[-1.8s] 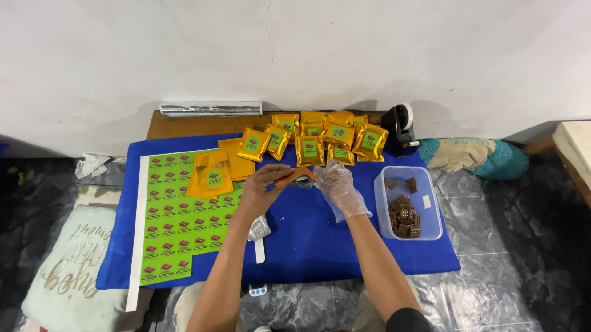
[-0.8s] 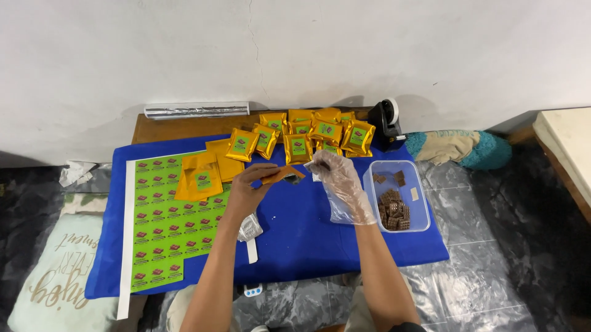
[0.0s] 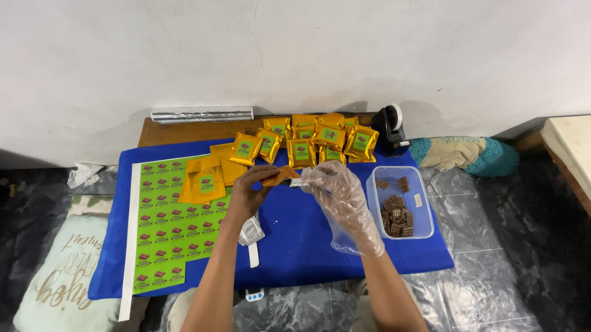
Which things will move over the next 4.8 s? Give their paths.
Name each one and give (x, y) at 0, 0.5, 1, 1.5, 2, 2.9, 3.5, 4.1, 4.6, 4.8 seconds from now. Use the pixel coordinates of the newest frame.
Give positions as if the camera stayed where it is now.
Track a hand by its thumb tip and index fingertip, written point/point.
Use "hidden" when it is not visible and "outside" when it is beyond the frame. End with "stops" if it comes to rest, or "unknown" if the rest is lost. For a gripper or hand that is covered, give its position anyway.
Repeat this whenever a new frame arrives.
gold foil pouch with green label: (281, 176) (282, 177) (284, 180) (283, 179) (282, 178) (288, 188) (281, 175) (285, 176) (287, 177) (282, 175)
left hand: (275, 181)/(280, 170) (275, 181)/(281, 170) (277, 186)/(284, 175) (276, 184)/(283, 173) (275, 182)/(281, 173) (277, 191)/(286, 182) (273, 180)/(280, 171) (276, 181)/(282, 170) (276, 182)/(283, 172) (273, 181)/(278, 170)
right hand: (305, 183)/(303, 179) (303, 174)/(308, 174) (305, 176)/(307, 181) (306, 176)/(303, 181) (301, 178)/(303, 180) (302, 196)/(306, 180) (296, 187)/(299, 174) (288, 194)/(298, 186) (288, 193)/(297, 186) (303, 179)/(308, 171)

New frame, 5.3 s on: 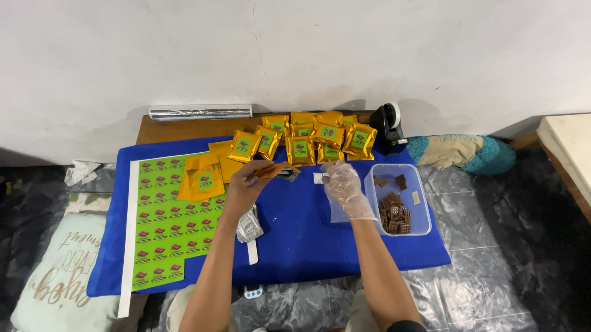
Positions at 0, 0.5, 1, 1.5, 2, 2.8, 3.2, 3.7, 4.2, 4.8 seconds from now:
gold foil pouch with green label: (278, 171) (279, 171) (278, 171) (280, 172) (278, 170) (282, 172) (286, 175) (287, 179) (289, 188) (288, 177)
silver foil-wrapped chocolate piece: (319, 178) (315, 178) (315, 176) (315, 173) (314, 171) (308, 170) (306, 174) hidden hidden hidden
left hand: (270, 177)/(272, 164) (271, 176)/(275, 165) (271, 176)/(274, 166) (274, 176)/(275, 166) (272, 175)/(267, 172) (278, 177)/(283, 165) (281, 180)/(285, 167) (281, 183)/(287, 175) (285, 189)/(295, 181) (276, 180)/(284, 168)
right hand: (323, 177)/(322, 170) (320, 178)/(322, 173) (316, 185)/(324, 183) (318, 174)/(318, 173) (315, 176)/(316, 167) (309, 173)/(312, 168) (307, 173)/(308, 171) (301, 178)/(303, 177) (298, 182)/(299, 190) (287, 191)/(329, 200)

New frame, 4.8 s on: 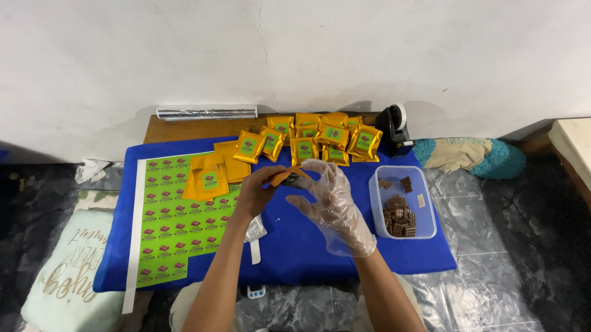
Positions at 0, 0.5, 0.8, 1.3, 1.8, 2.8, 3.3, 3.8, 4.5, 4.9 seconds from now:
silver foil-wrapped chocolate piece: hidden hidden hidden (330, 180) (332, 180) (317, 161) (302, 178) hidden hidden hidden
right hand: (289, 191)/(330, 201) (282, 192)/(293, 181) (318, 173)/(322, 164) (335, 181)/(338, 172) (332, 175)/(342, 170) (319, 167)/(318, 160) (307, 181)/(311, 178) (305, 180)/(306, 178) (301, 179)/(304, 183) (300, 181)/(300, 186)

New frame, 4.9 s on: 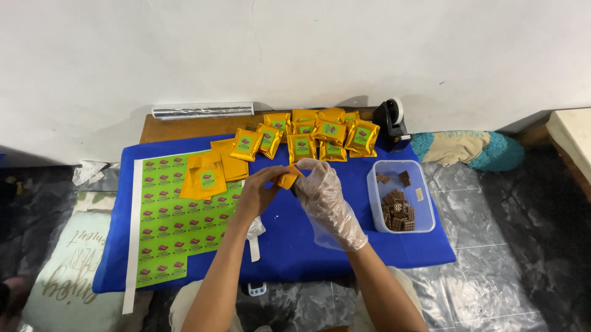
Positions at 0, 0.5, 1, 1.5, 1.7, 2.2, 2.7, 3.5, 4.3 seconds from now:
left hand: (282, 181)/(290, 170) (280, 179)/(286, 166) (283, 181)/(290, 167) (283, 180)/(288, 170) (281, 177)/(276, 177) (282, 180)/(281, 181) (285, 186)/(285, 185) (288, 194)/(292, 186) (286, 191)/(291, 191)
right hand: (298, 177)/(298, 182) (279, 192)/(288, 179) (278, 190)/(295, 179) (282, 188)/(295, 179) (282, 194)/(294, 175) (282, 184)/(288, 177) (270, 181)/(276, 176) (279, 185)/(288, 165) (294, 175)/(298, 155)

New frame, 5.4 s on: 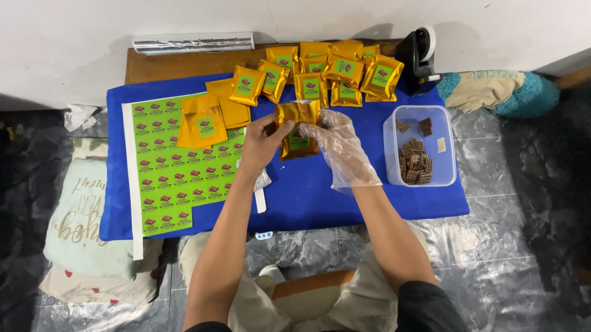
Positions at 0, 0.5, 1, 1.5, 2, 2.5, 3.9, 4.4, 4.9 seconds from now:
left hand: (291, 123)/(290, 131) (285, 117)/(283, 133) (279, 113)/(286, 120) (281, 114)/(287, 124) (283, 115)/(279, 122) (320, 148)/(308, 110) (294, 126)/(295, 128) (279, 111)/(283, 133) (292, 123)/(290, 129)
right hand: (285, 118)/(294, 120) (290, 112)/(301, 114) (305, 108)/(313, 111) (288, 112)/(301, 112) (292, 115)/(303, 117) (296, 111)/(301, 112) (285, 115)/(291, 117) (301, 109)/(305, 111) (279, 118)/(286, 120)

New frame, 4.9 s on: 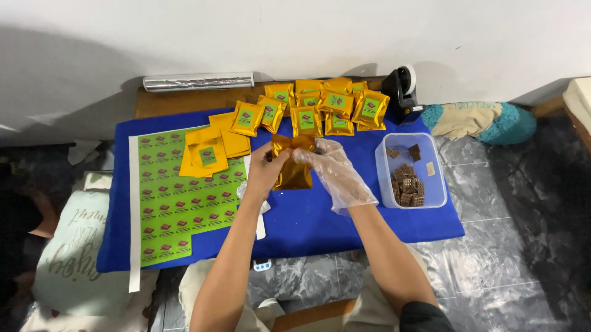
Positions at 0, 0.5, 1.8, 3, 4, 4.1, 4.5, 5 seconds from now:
left hand: (291, 150)/(289, 156) (282, 144)/(288, 150) (284, 144)/(286, 148) (278, 141)/(276, 159) (284, 147)/(283, 142) (296, 151)/(291, 143) (295, 144)/(297, 149) (286, 148)/(295, 149)
right hand: (279, 146)/(285, 147) (302, 144)/(302, 142) (304, 154)/(300, 146) (306, 146)/(303, 149) (297, 143)/(299, 146) (298, 146)/(300, 148) (294, 147)/(298, 146) (308, 139)/(307, 142)

